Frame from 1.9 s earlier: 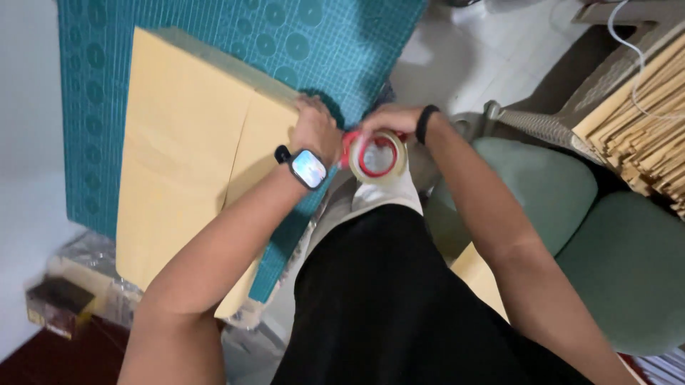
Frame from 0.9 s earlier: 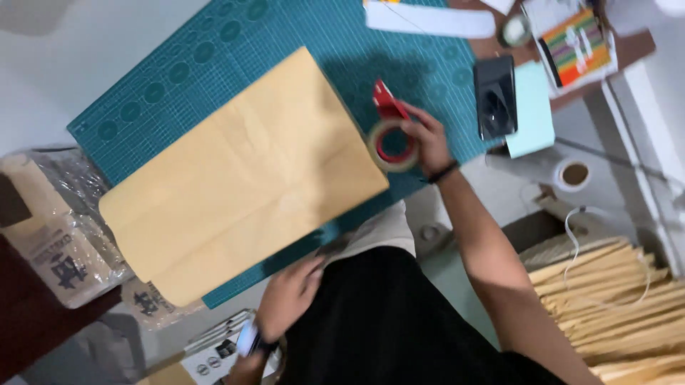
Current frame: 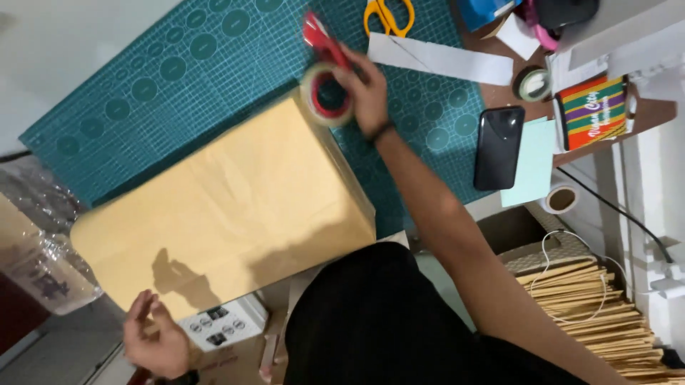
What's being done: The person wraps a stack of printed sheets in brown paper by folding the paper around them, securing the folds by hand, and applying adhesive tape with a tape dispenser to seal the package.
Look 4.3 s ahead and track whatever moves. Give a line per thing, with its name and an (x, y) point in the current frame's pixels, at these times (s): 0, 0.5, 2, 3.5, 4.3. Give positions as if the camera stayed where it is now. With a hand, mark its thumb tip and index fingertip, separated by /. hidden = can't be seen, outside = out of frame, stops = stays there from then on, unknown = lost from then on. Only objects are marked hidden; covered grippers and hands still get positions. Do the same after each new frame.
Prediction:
brown paper-wrapped package: (230, 214) (230, 214) (251, 163) (198, 175) (200, 148)
red tape dispenser with clear tape: (326, 75) (433, 153) (414, 170) stops
left hand: (151, 303)/(141, 296) (107, 183)/(99, 172) (186, 240)/(189, 217) (291, 255)/(282, 235) (278, 240)/(295, 230)
right hand: (338, 79)/(343, 54) (420, 182)/(437, 152) (334, 168)/(333, 145) (305, 259)/(311, 249) (287, 218)/(290, 220)

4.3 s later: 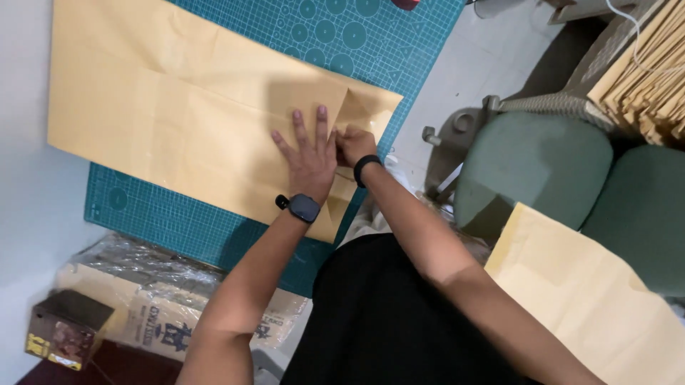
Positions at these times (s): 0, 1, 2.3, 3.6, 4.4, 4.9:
left hand: (326, 146)/(335, 124) (328, 139)/(328, 114) (337, 152)/(340, 129) (327, 167)/(331, 135) (329, 186)/(347, 149) (329, 189)/(341, 151)
right hand: (327, 139)/(333, 144) (332, 133)/(334, 102) (334, 125)/(337, 97) (308, 192)/(324, 197) (309, 232)/(301, 220) (325, 200)/(313, 196)

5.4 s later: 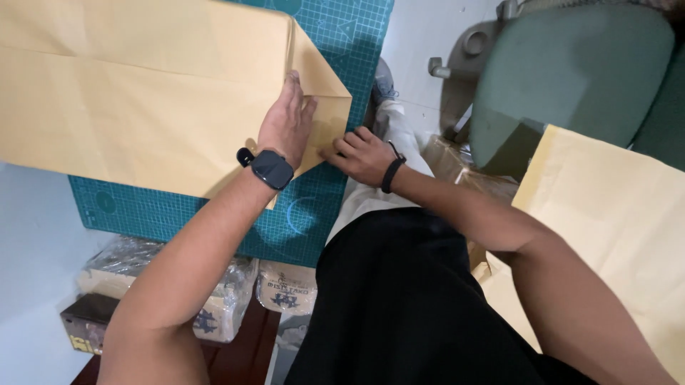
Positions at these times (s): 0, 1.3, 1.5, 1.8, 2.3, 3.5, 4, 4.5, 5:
red tape dispenser with clear tape: hidden hidden hidden hidden outside outside (413, 93) (445, 111) (439, 29)
left hand: (310, 141)/(316, 98) (289, 122)/(338, 74) (301, 137)/(303, 109) (293, 134)/(292, 118) (287, 136)/(289, 117) (272, 109)/(277, 105) (285, 117)/(295, 100) (440, 119)/(373, 64) (379, 26)/(343, 9)
right hand: (334, 151)/(324, 148) (290, 164)/(300, 180) (274, 176)/(282, 175) (286, 194)/(278, 166) outside outside (433, 75)/(406, 60) (472, 113)/(453, 60) (449, 50)/outside

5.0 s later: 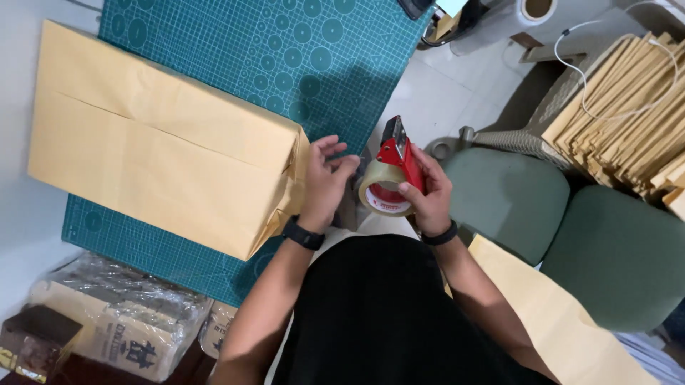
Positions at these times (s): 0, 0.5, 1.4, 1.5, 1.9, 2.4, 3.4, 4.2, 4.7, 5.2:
red tape dispenser with clear tape: (392, 171) (446, 152) (573, 190) (574, 200) (560, 207) (533, 218) (495, 256) (399, 158) (332, 139) (331, 142)
left hand: (355, 158)/(335, 139) (377, 156)/(393, 155) (409, 238)/(423, 220) (404, 241)/(419, 223) (399, 250)/(411, 235) (393, 239)/(402, 239) (385, 243)/(371, 255) (320, 115)/(314, 128) (253, 106)/(251, 104) (265, 117)/(259, 101)
right hand: (396, 186)/(412, 147) (473, 176)/(468, 135) (567, 218)/(585, 146) (561, 221)/(578, 148) (540, 248)/(563, 172) (506, 265)/(537, 187) (496, 259)/(492, 223) (407, 182)/(411, 142) (329, 131)/(321, 114) (331, 132)/(320, 119)

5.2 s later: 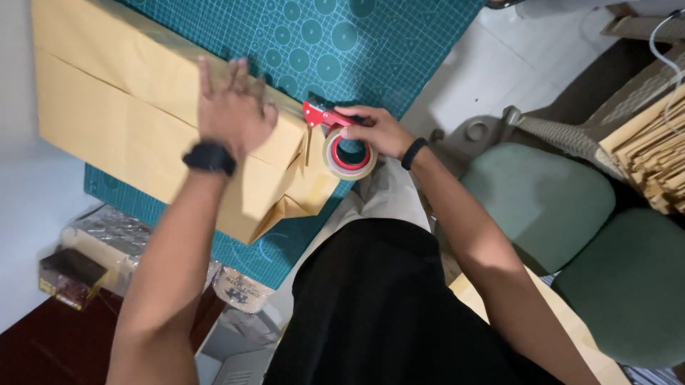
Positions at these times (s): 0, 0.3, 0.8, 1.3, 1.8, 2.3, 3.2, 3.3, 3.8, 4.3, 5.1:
brown paper-wrapped package: (171, 112) (180, 118) (179, 120) (176, 118) (177, 119) (170, 120) hidden hidden hidden (176, 148) (168, 117)
red tape dispenser with clear tape: (342, 139) (343, 141) (342, 140) (343, 139) (339, 145) (327, 150) (284, 229) (280, 241) (255, 263) (241, 284) (352, 132)
left hand: (271, 105)/(267, 83) (344, 205)/(339, 190) (333, 190)/(334, 181) (310, 182)/(311, 179) (286, 182)/(292, 171) (280, 183)/(285, 174) unknown
right hand: (343, 130)/(334, 109) (340, 135)/(337, 111) (337, 136)/(335, 111) (336, 133)/(336, 109) (336, 139)/(338, 114) (334, 148)/(340, 125) (287, 231)/(292, 208) (282, 241)/(288, 218) (254, 263)/(256, 240) (242, 286)/(229, 265) (351, 123)/(345, 109)

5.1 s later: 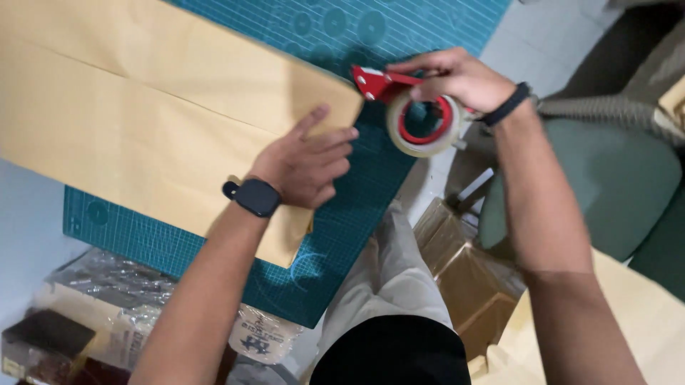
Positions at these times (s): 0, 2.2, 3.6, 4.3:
brown paper-wrapped package: (177, 118) (201, 182) (241, 102) (241, 102)
red tape dispenser with clear tape: (412, 107) (260, 294) (456, 129) (484, 126)
left hand: (328, 185)/(336, 167) (325, 165)/(328, 159) (373, 48)/(379, 33) (457, 72)/(457, 55)
right hand: (412, 93)/(400, 80) (255, 300)/(249, 274) (451, 155)/(468, 110) (473, 157)/(509, 112)

